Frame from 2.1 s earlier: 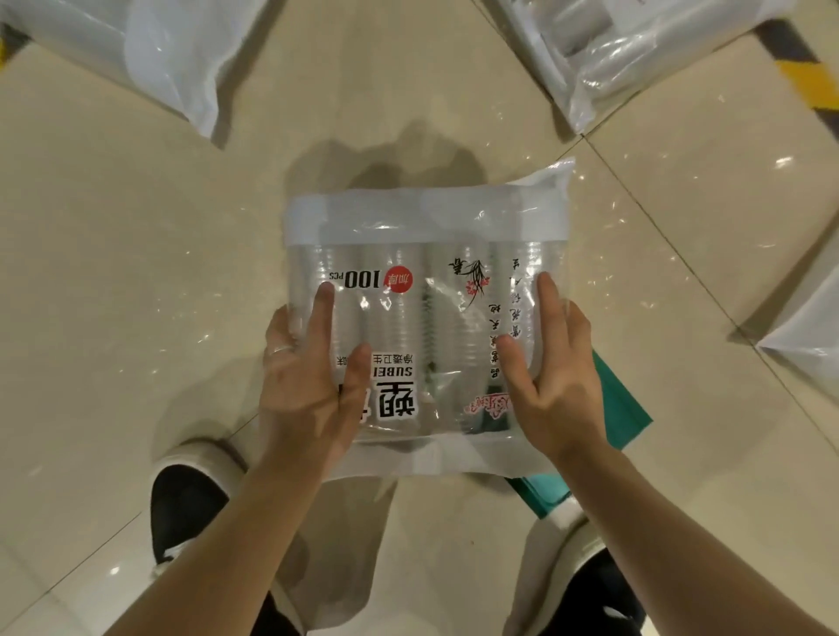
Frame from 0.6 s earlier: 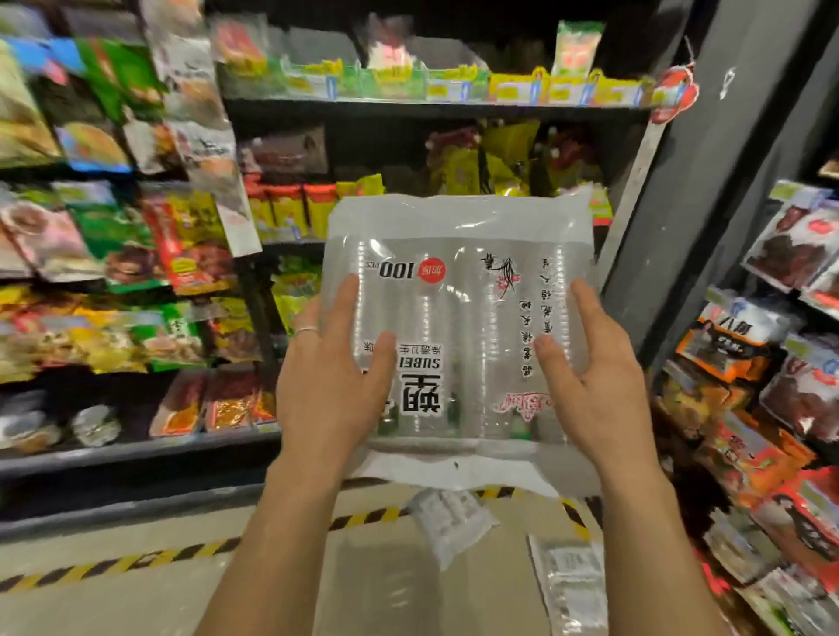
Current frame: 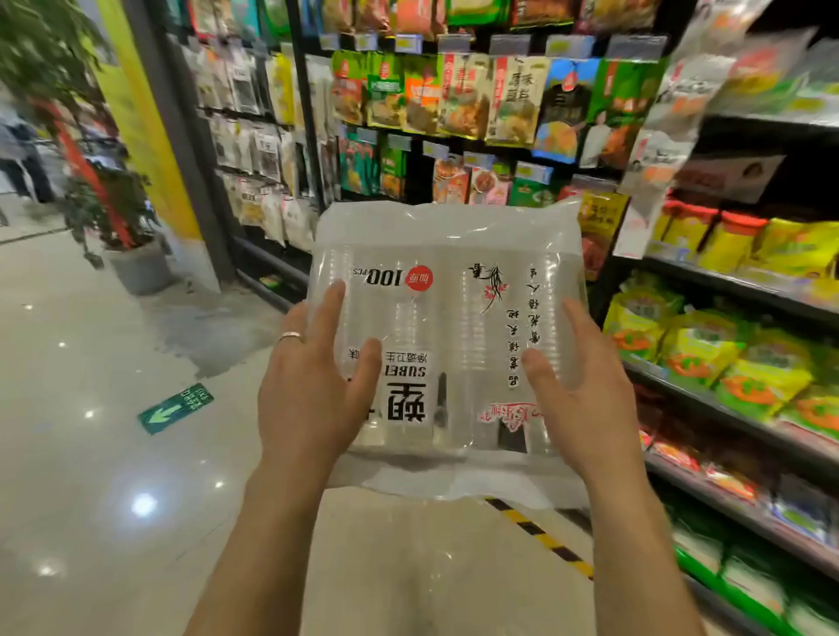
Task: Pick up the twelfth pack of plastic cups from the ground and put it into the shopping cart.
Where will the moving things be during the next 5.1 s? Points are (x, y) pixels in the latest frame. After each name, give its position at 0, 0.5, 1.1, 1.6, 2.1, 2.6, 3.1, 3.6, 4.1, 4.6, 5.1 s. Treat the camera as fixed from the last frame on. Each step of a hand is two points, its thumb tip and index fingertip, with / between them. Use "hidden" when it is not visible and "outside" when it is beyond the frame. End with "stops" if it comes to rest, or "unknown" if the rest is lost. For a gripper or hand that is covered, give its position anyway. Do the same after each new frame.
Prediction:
clear pack of plastic cups: (446, 348) (119, 309) outside outside outside outside outside outside outside outside outside
left hand: (372, 337)/(334, 277) outside outside outside outside outside outside outside outside outside outside
right hand: (530, 348)/(566, 292) (133, 277)/(157, 220) outside outside outside outside outside outside outside outside outside

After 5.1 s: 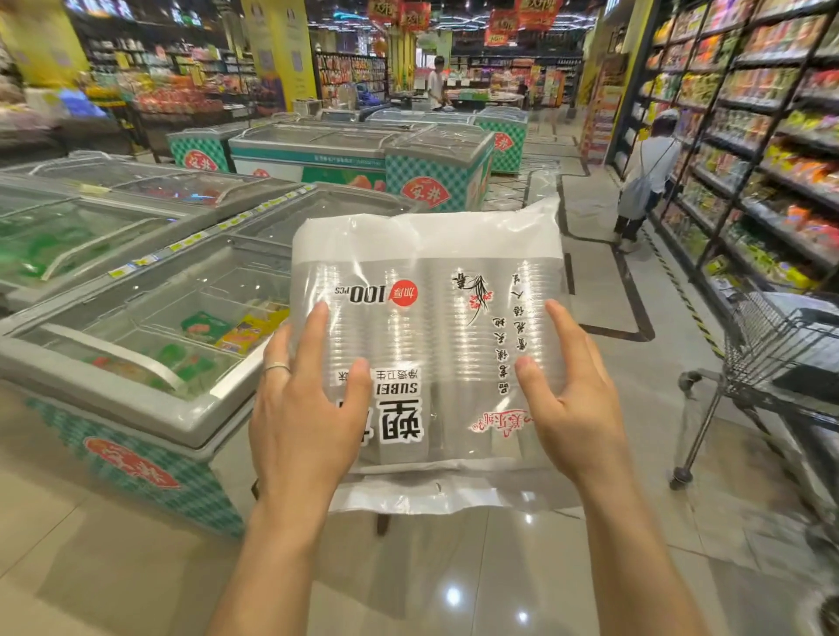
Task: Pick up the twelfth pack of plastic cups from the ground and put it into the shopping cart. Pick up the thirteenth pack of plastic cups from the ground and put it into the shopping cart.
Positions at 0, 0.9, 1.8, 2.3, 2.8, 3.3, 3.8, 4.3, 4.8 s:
clear pack of plastic cups: (430, 358) (443, 248) (351, 260) (346, 296) (346, 312) (355, 275) (375, 251) hidden hidden
left hand: (364, 358)/(327, 299) (416, 242)/(391, 222) (329, 261)/(303, 250) (332, 297)/(306, 301) (337, 314)/(312, 313) (327, 275)/(300, 282) (334, 270)/(300, 281) (440, 407)/(418, 471) outside
right hand: (523, 348)/(547, 294) (489, 231)/(494, 207) (374, 240)/(369, 224) (360, 283)/(349, 272) (359, 297)/(349, 287) (345, 261)/(332, 250) (335, 245)/(303, 242) (394, 358)/(331, 363) outside

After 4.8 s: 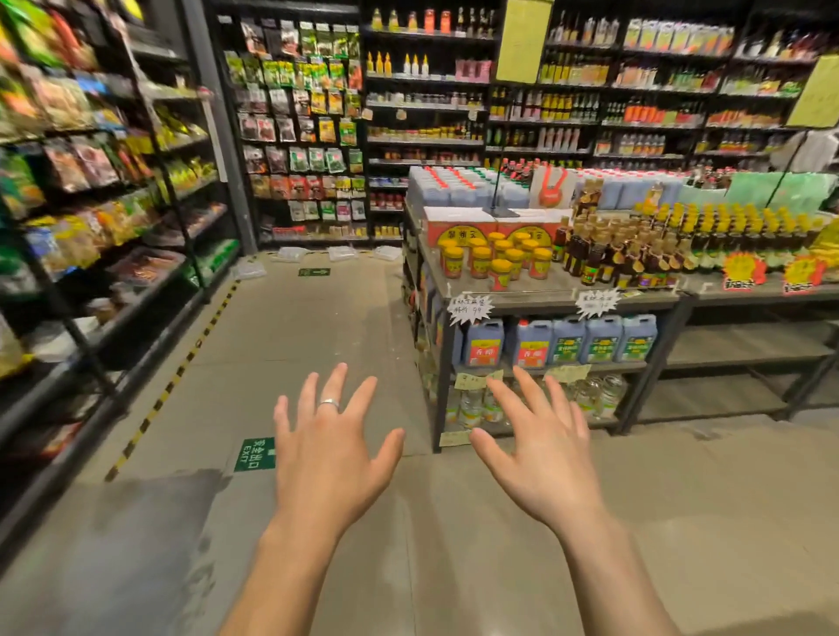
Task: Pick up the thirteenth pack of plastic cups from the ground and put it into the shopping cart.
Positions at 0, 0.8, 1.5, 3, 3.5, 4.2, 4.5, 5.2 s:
left hand: (396, 425)/(368, 376) (359, 259)/(337, 241) (314, 205)/(301, 195) (323, 159)/(315, 153) (312, 155)/(305, 149) (298, 154)/(291, 150) (293, 150)/(284, 149) (263, 158)/(254, 157)
right hand: (468, 419)/(483, 366) (392, 252)/(400, 230) (337, 207)/(346, 191) (336, 159)/(342, 150) (325, 155)/(330, 147) (310, 153)/(315, 149) (304, 151)/(306, 146) (273, 155)/(272, 150)

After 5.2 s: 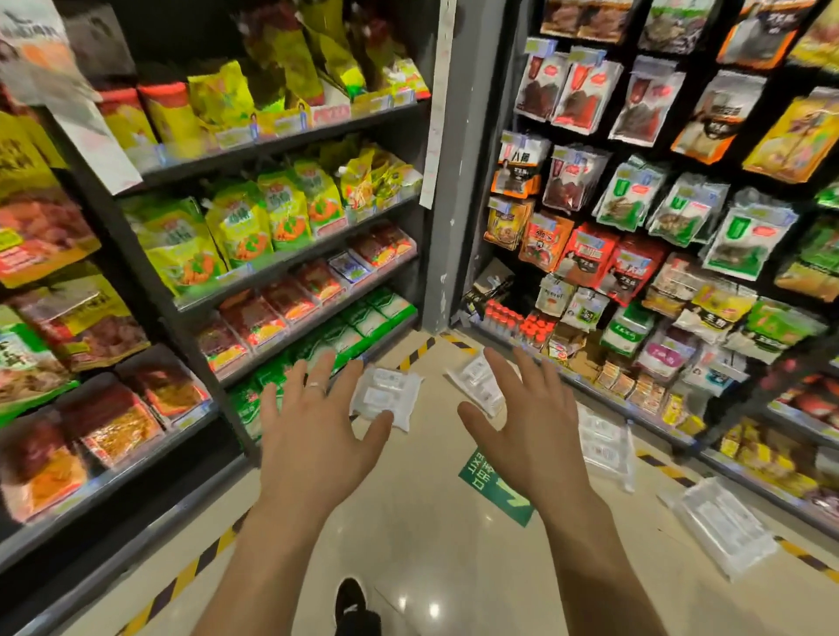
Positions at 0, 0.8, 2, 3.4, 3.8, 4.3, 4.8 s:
clear pack of plastic cups: (387, 395) (387, 395) (387, 395) (368, 419) (340, 428) (312, 397) (282, 319)
left hand: (383, 400)/(356, 352) (398, 242)/(371, 232) (389, 319)/(365, 327) (373, 429)/(356, 444) (354, 442)/(337, 465) (356, 414)/(339, 453) (396, 366)/(404, 432)
right hand: (459, 385)/(483, 332) (430, 230)/(429, 211) (403, 293)/(394, 286) (378, 399)/(363, 389) (347, 399)/(325, 386) (312, 345)/(268, 324) (268, 249)/(178, 181)

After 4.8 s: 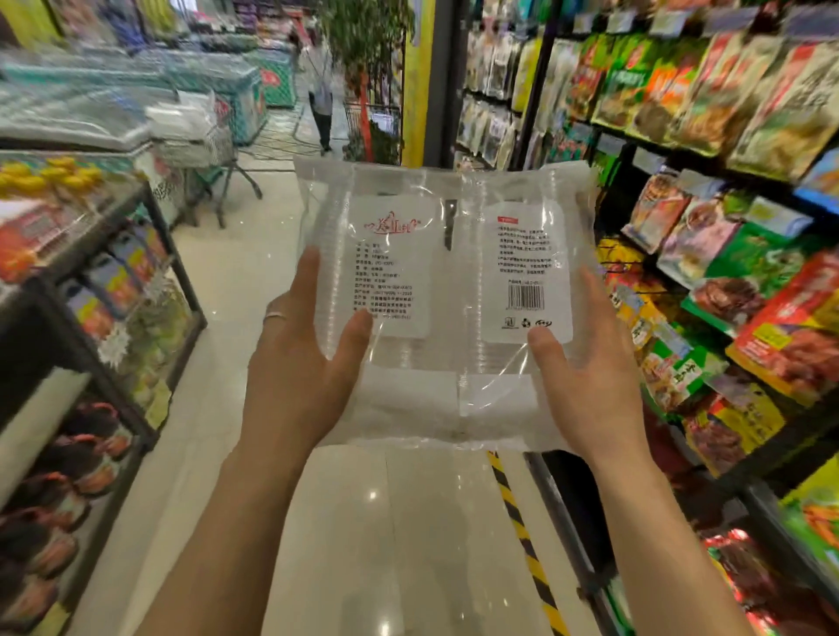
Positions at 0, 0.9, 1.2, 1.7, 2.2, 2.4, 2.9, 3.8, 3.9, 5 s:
clear pack of plastic cups: (448, 302) (396, 112) (372, 113) (292, 79) (269, 76) (267, 71) (262, 57) (211, 42) (211, 42) (228, 42)
left hand: (361, 308)/(307, 239) (351, 118)/(311, 80) (332, 117)/(298, 86) (263, 86)/(235, 57) (242, 77)/(219, 53) (242, 70)/(222, 50) (241, 60)/(223, 41) (195, 42)/(180, 28) (196, 43)/(181, 29) (216, 44)/(204, 32)
right hand: (535, 322)/(582, 259) (443, 120)/(459, 88) (410, 117)/(424, 91) (327, 89)/(343, 69) (299, 84)/(310, 66) (293, 77)/(303, 61) (284, 63)/(291, 49) (232, 49)/(240, 37) (232, 49)/(239, 38) (244, 46)/(248, 36)

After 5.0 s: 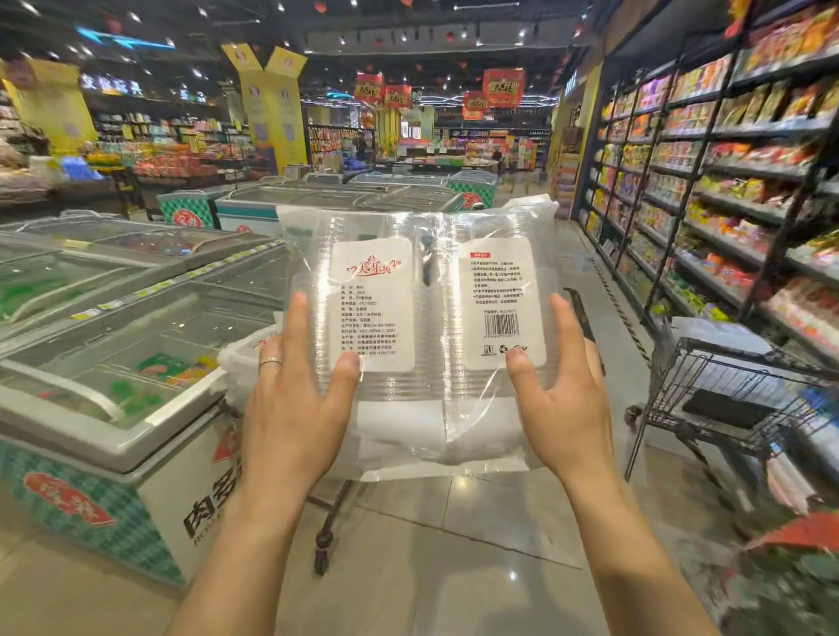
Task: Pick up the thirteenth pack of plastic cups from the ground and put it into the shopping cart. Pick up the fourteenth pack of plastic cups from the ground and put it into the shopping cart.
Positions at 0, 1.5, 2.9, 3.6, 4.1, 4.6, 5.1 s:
clear pack of plastic cups: (426, 334) (383, 222) (342, 277) (338, 290) (347, 277) (347, 277) hidden
left hand: (349, 344)/(296, 283) (362, 236)/(339, 220) (335, 296)/(323, 295) (339, 312)/(326, 313) (328, 269)/(306, 276) (319, 268)/(290, 277) (362, 328)/(335, 352)
right hand: (511, 342)/(551, 284) (406, 226)/(412, 209) (351, 264)/(344, 254) (346, 278)/(337, 271) (333, 260)/(321, 252) (317, 259)/(295, 251) (338, 304)/(295, 300)

